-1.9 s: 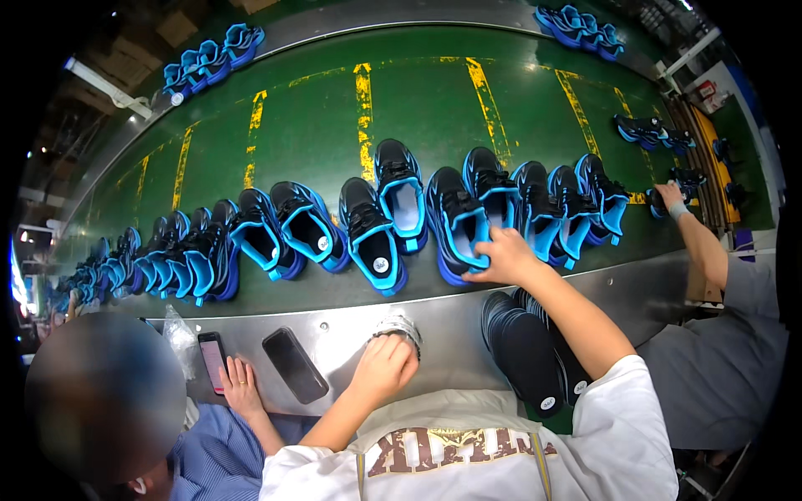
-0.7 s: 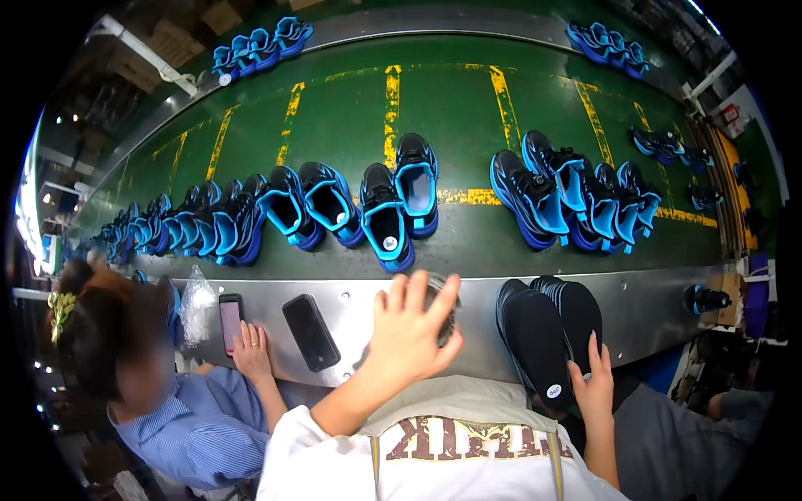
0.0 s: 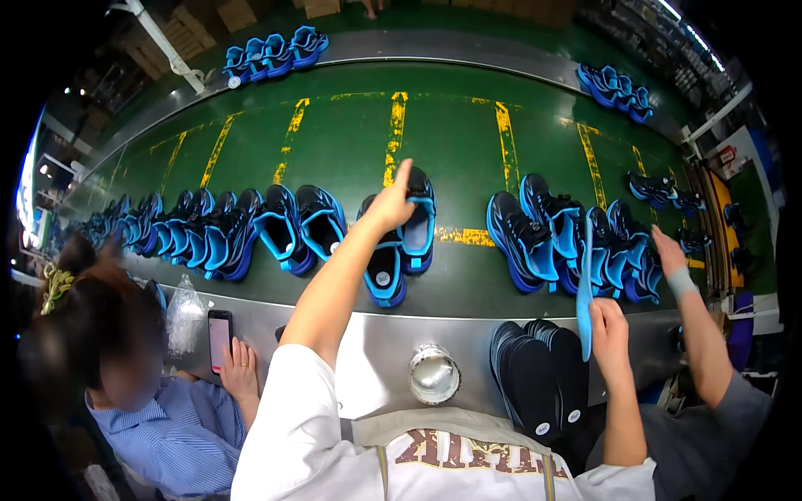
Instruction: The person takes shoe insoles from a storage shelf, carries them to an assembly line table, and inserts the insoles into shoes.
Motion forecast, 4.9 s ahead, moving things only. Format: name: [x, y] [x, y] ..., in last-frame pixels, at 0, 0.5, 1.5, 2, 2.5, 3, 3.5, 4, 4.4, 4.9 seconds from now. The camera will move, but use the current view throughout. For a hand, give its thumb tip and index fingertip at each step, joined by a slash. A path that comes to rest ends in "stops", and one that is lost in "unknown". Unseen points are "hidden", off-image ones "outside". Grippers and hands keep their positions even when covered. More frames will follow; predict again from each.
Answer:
black and blue sneaker: [419, 219] [461, 247] [463, 250] [465, 251] [470, 248] [477, 253] [462, 239] [462, 226] stops
black insole with blue underside: [585, 291] [469, 247] [470, 254] [472, 260] [481, 262] [494, 268] [470, 244] stops
black insole with blue underside: hidden hidden hidden hidden hidden hidden hidden [571, 377] [569, 383] [571, 268]
left hand: [415, 207]/[411, 167] [460, 216]/[460, 221] [459, 225]/[456, 220] [464, 227]/[461, 222] [461, 227]/[459, 213] [480, 259]/[477, 239] [440, 217]/[442, 207] [466, 172]/[462, 173] [537, 235]/[526, 208] [528, 215]/[509, 213]
right hand: [595, 306]/[593, 306] [482, 264]/[487, 263] [476, 270]/[479, 269] [488, 275]/[486, 270] [483, 288]/[495, 286] [515, 314]/[509, 300] [496, 297]/[494, 275] [568, 407]/[587, 386] [561, 422]/[586, 400] [581, 301]/[585, 293]

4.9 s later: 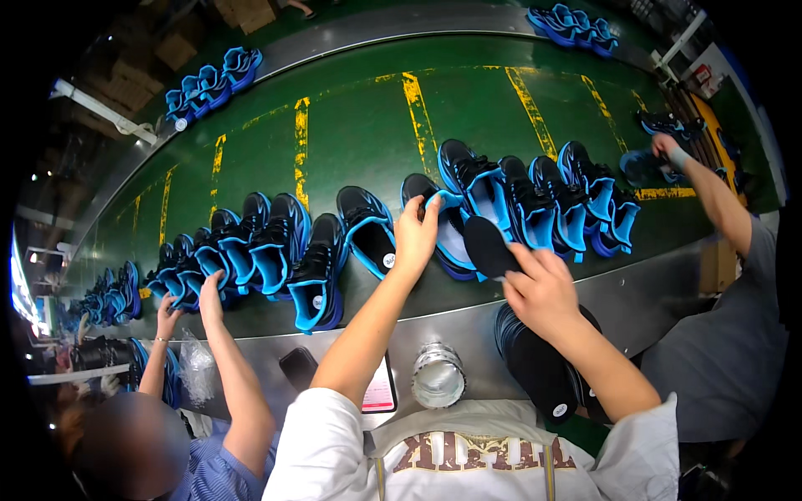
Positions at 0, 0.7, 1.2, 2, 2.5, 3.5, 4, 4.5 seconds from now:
black and blue sneaker: [476, 185] [476, 185] [476, 185] [476, 185] [476, 185] [470, 193] [509, 225] [506, 216]
black insole with blue underside: [491, 250] [448, 238] [452, 235] [450, 243] [450, 245] [443, 243] stops
black insole with blue underside: hidden hidden hidden hidden hidden [605, 332] [588, 275] [519, 229]
left hand: [435, 198]/[420, 199] [431, 206]/[420, 206] [432, 210]/[428, 224] [441, 231]/[429, 207] [420, 225]/[416, 214] [466, 176]/[453, 158] [512, 196]/[491, 206] [516, 204]/[501, 204]
right hand: [510, 287]/[514, 277] [464, 260]/[467, 256] [457, 256]/[457, 249] [464, 276]/[474, 270] [498, 282]/[499, 256] [599, 367]/[619, 333] [595, 272]/[592, 271] [524, 252]/[529, 238]

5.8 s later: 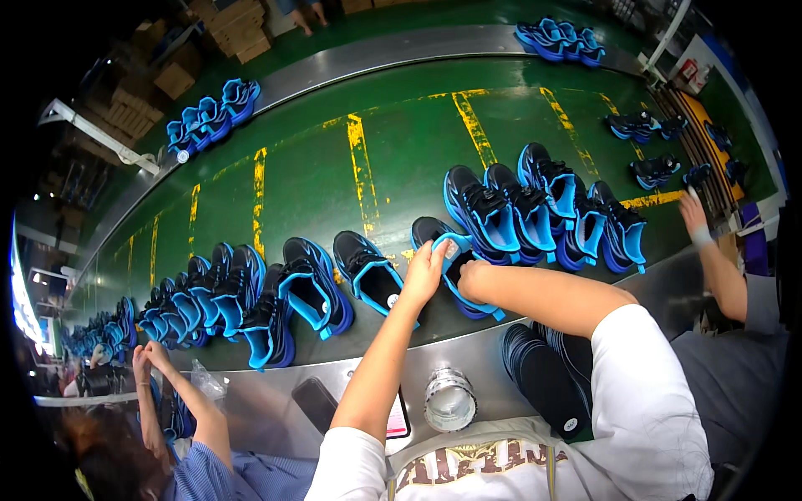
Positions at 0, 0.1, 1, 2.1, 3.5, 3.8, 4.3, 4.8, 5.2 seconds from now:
clear plastic water bottle: [449, 398] [449, 398] [449, 398] [449, 398] [449, 398] [449, 398] [449, 398] [449, 398] [528, 368]
black and blue sneaker: [455, 266] [455, 264] [462, 264] [460, 261] [449, 260] [452, 258] [461, 267] [417, 262] [417, 262]
black and blue sneaker: [550, 183] [550, 183] [550, 183] [550, 183] [550, 183] [550, 183] [550, 183] [550, 183] [551, 215]
black insole with blue underside: [460, 271] [460, 269] [470, 267] [471, 265] [467, 272] [470, 270] [485, 280] [425, 274] [425, 274]
left hand: [445, 243]/[440, 248] [445, 241]/[444, 248] [457, 243]/[447, 256] [456, 241]/[448, 253] [448, 244]/[439, 249] [451, 241]/[438, 229] [469, 275]/[468, 264] [373, 229]/[373, 235] [536, 385]/[534, 380]
right hand: [483, 299]/[474, 289] [487, 297]/[471, 284] [477, 296]/[483, 284] [481, 286]/[474, 277] [478, 303]/[489, 293] [488, 310]/[491, 290] [521, 324]/[510, 311] [551, 248]/[549, 221] [563, 261]/[569, 251]

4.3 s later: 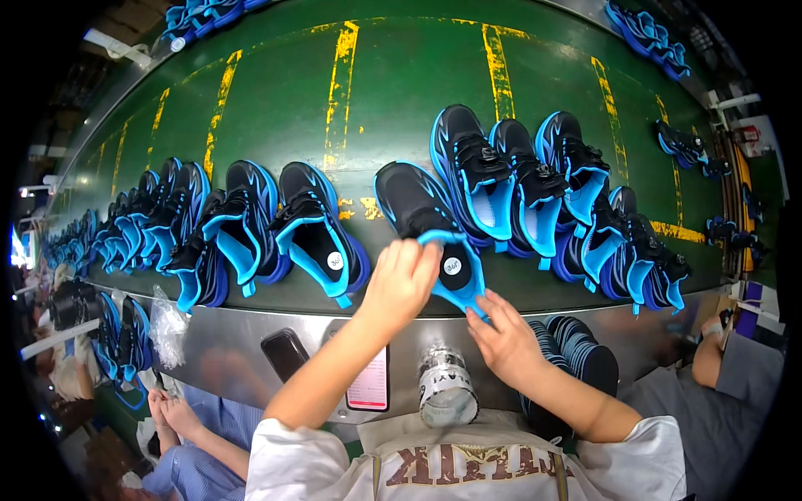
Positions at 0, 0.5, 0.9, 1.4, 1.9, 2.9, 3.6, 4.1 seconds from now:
clear plastic water bottle: [446, 387] [446, 387] [457, 375] [464, 375] [496, 383] stops
black and blue sneaker: [430, 235] [377, 219] stops
black and blue sneaker: [472, 175] [472, 175] [472, 175] [472, 175] [497, 185] [548, 240] stops
black and blue sneaker: [524, 188] [524, 188] [524, 188] [524, 188] [543, 198] [562, 211] stops
black and blue sneaker: [573, 165] [573, 165] [562, 207] [608, 216] stops
black and blue sneaker: [591, 244] [591, 244] [600, 231] [638, 225] stops
black insole with blue underside: [452, 266] [377, 242] stops
black insole with blue underside: hidden hidden [565, 400] [565, 400] [563, 383] [534, 241] [523, 234] [518, 230]
left hand: [433, 258]/[433, 245] [302, 186]/[302, 193] [476, 404]/[475, 401] [473, 410]/[486, 398] [544, 252]/[529, 227] [536, 207]/[516, 186] [528, 195]/[516, 211] [526, 197]/[516, 204]
right hand: [481, 331]/[472, 313] [546, 257]/[557, 223] [554, 264]/[565, 254] [623, 321]/[635, 299] [549, 426]/[573, 415] [542, 266]/[546, 247] [526, 241]/[525, 233] [522, 251]/[522, 245]

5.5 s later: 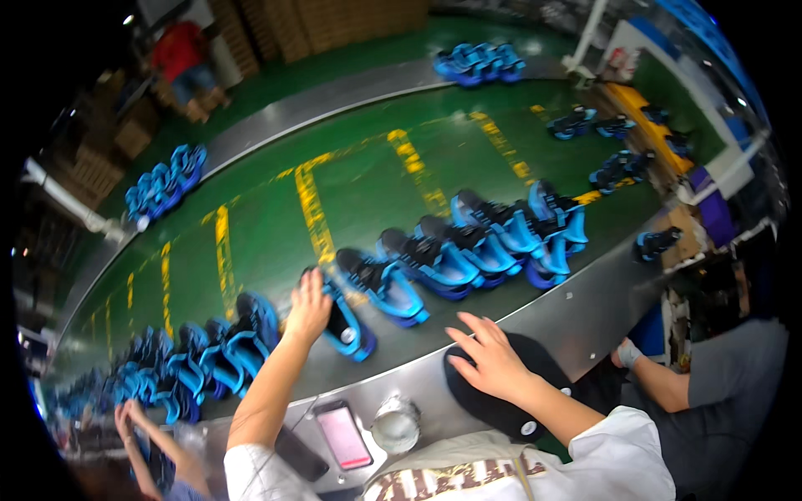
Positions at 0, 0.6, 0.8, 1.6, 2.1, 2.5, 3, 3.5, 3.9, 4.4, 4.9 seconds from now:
black and blue sneaker: [338, 317] [336, 296] stops
black and blue sneaker: [382, 286] [382, 286] [382, 286] [382, 290] [380, 290] [380, 288] [379, 285] [397, 303] [394, 299] stops
black insole with blue underside: [342, 326] [341, 307] stops
black insole with blue underside: [536, 363] [532, 357] [559, 308] hidden hidden hidden hidden [401, 305] [410, 304] [402, 305] [400, 303]
left hand: [325, 303]/[321, 297] [276, 284]/[277, 285] [351, 296]/[340, 277] [347, 271]/[349, 284] [372, 284]/[372, 288] [381, 284]/[383, 286] [377, 285]/[382, 288] [372, 291]/[361, 283] [381, 285]/[371, 282] [377, 283]/[372, 280] [368, 289]/[373, 299]
right hand: [457, 361]/[455, 332] [541, 385]/[545, 356] [557, 324]/[553, 312] [389, 298]/[390, 295] [396, 311]/[399, 298] [405, 304]/[408, 295] [398, 302]/[402, 295] [413, 332]/[417, 322] [434, 331]/[432, 319] [418, 340]/[415, 320] [546, 389]/[557, 357]

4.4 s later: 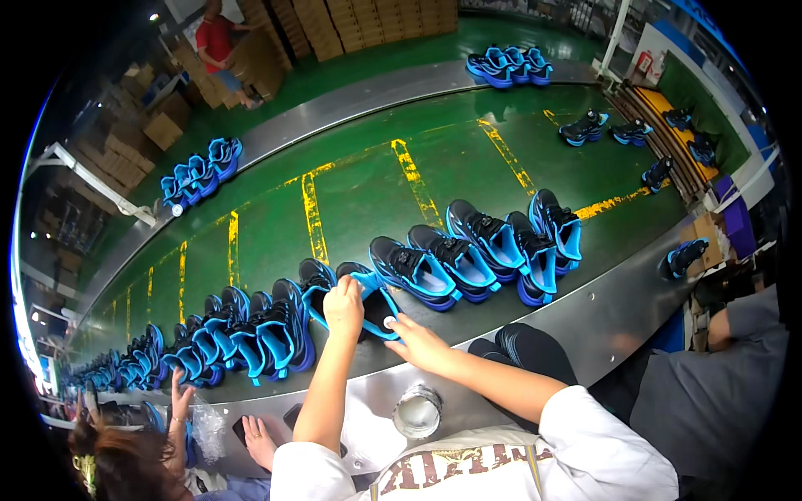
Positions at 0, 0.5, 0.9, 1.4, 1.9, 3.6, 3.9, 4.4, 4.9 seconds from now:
black and blue sneaker: [415, 273] [415, 273] [417, 272] [428, 286] [427, 283] [421, 285] [429, 286] stops
black and blue sneaker: [533, 259] [533, 259] [533, 259] [533, 259] [533, 259] [533, 259] [533, 259] [530, 241] [531, 210]
black insole with blue underside: hidden [514, 382] [537, 399] [471, 286] [434, 288] [434, 292] [446, 298] [445, 290] [445, 290]
left hand: [361, 288]/[357, 285] [341, 294]/[345, 303] [421, 264]/[400, 252] [410, 260]/[413, 275] [410, 265]/[412, 274] [427, 283]/[414, 271] [435, 300]/[432, 287] [373, 257]/[372, 261] [448, 250]/[438, 261]
right hand: [392, 346]/[393, 326] [515, 413]/[529, 382] [531, 434]/[548, 396] [482, 324]/[478, 294] [450, 305]/[451, 298] [456, 321]/[454, 308] [493, 335]/[483, 326] [544, 284]/[540, 266] [514, 282]/[500, 264]

